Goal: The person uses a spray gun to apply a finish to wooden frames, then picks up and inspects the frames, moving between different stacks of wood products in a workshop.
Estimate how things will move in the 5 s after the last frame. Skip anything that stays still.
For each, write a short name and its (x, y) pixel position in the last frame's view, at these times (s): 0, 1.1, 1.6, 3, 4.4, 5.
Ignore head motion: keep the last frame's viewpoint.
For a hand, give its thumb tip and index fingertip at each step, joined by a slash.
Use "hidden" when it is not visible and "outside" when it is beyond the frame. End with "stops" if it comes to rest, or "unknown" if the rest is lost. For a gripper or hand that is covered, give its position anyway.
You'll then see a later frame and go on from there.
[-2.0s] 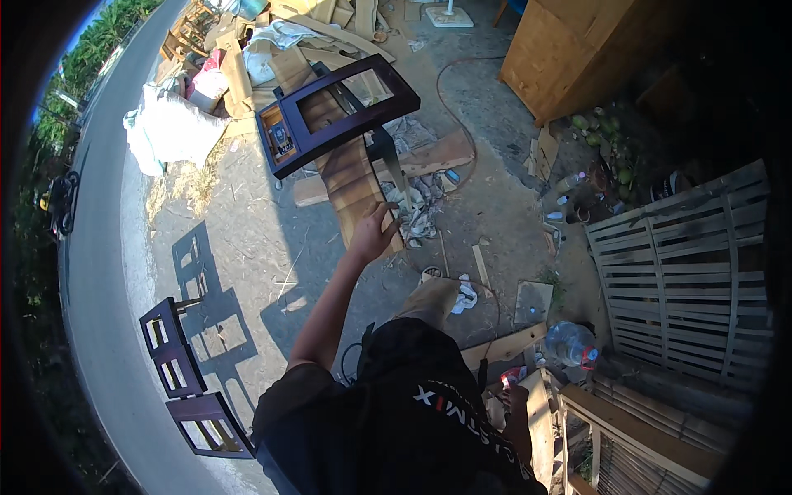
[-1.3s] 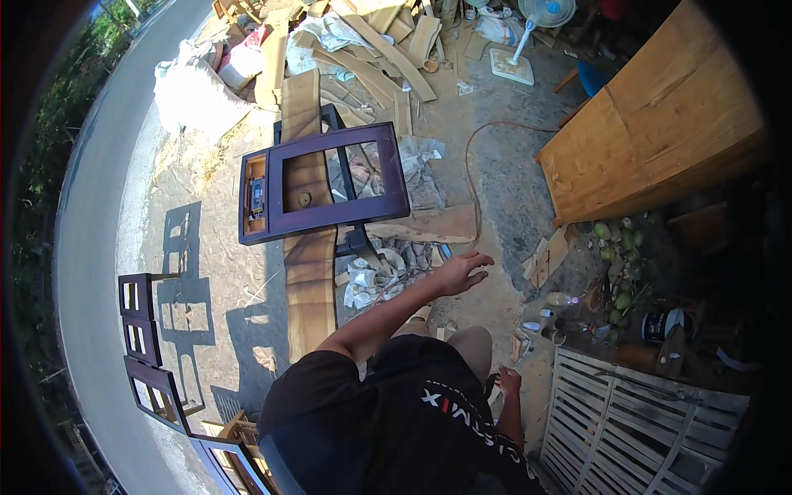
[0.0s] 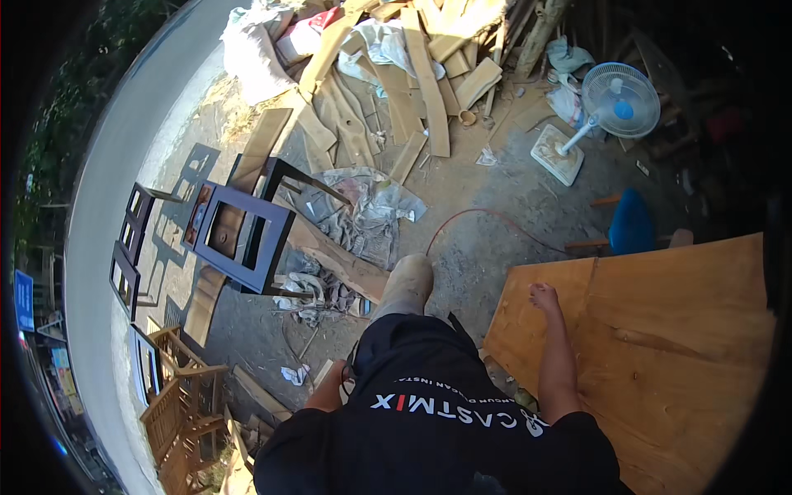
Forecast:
left hand: (356, 363)/(356, 371) (530, 157)/(520, 157) (625, 142)/(619, 143) (669, 170)/(666, 170) (728, 301)/(725, 300) (723, 320)/(722, 319)
right hand: (530, 285)/(531, 287) (520, 260)/(512, 266) (633, 223)/(631, 231) (689, 259)/(685, 259) (704, 325)/(702, 327) (716, 370)/(714, 372)

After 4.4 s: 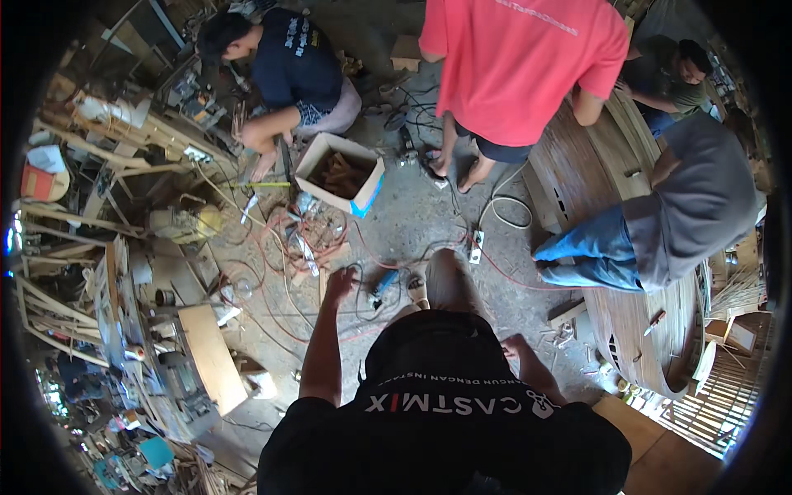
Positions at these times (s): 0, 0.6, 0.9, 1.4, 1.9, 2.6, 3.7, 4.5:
striped cloth curtain: hidden hidden hidden hidden hidden hidden (625, 6) (651, 11)
left hand: (350, 273)/(351, 277) (352, 198)/(351, 203) (342, 163)/(343, 170) (363, 28)/(359, 33) outside outside (613, 8)/(611, 13) (670, 52)/(672, 57)
right hand: (500, 349)/(502, 346) (488, 155)/(491, 156) (471, 112)/(471, 115) (425, 79)/(428, 88) (425, 82)/(431, 87) (417, 40)/(415, 43) (527, 22)/(519, 23) (656, 26)/(659, 28)

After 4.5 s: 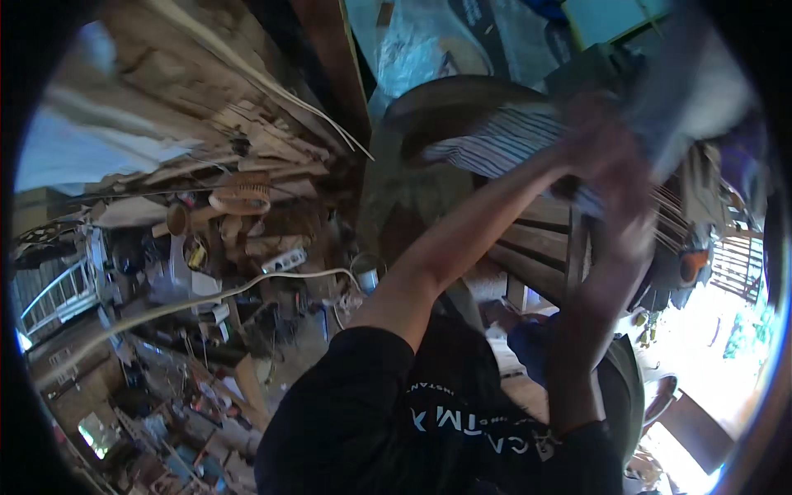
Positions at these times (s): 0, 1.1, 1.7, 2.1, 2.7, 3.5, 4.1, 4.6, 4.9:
striped cloth curtain: (520, 142) (572, 95) hidden hidden (414, 394) stops
left hand: (615, 154)/(617, 145) (396, 41)/(390, 46) (393, 15)/(381, 20) (399, 7)/(384, 12) (391, 29)/(379, 30) outside outside outside outside
right hand: (585, 222)/(591, 187) (725, 122)/(715, 125) outside/(506, 2) outside outside outside outside outside outside

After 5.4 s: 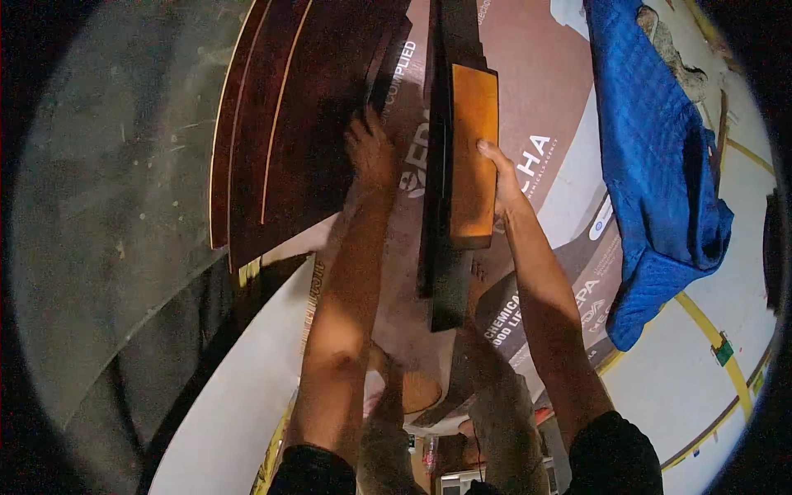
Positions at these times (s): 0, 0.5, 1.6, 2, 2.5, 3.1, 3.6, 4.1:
bundle of stained wooden boards: (469, 156) (617, 248) outside outside outside outside outside outside
short dark wooden board: (381, 84) (411, 214) outside outside outside outside outside outside
striped cloth curtain: (309, 466) (309, 466) (309, 466) outside outside outside outside outside
left hand: (379, 127)/(364, 107) (384, 244)/(367, 226) outside outside outside outside outside outside
right hand: (480, 143)/(464, 142) (613, 235)/(599, 207) outside outside outside outside outside outside

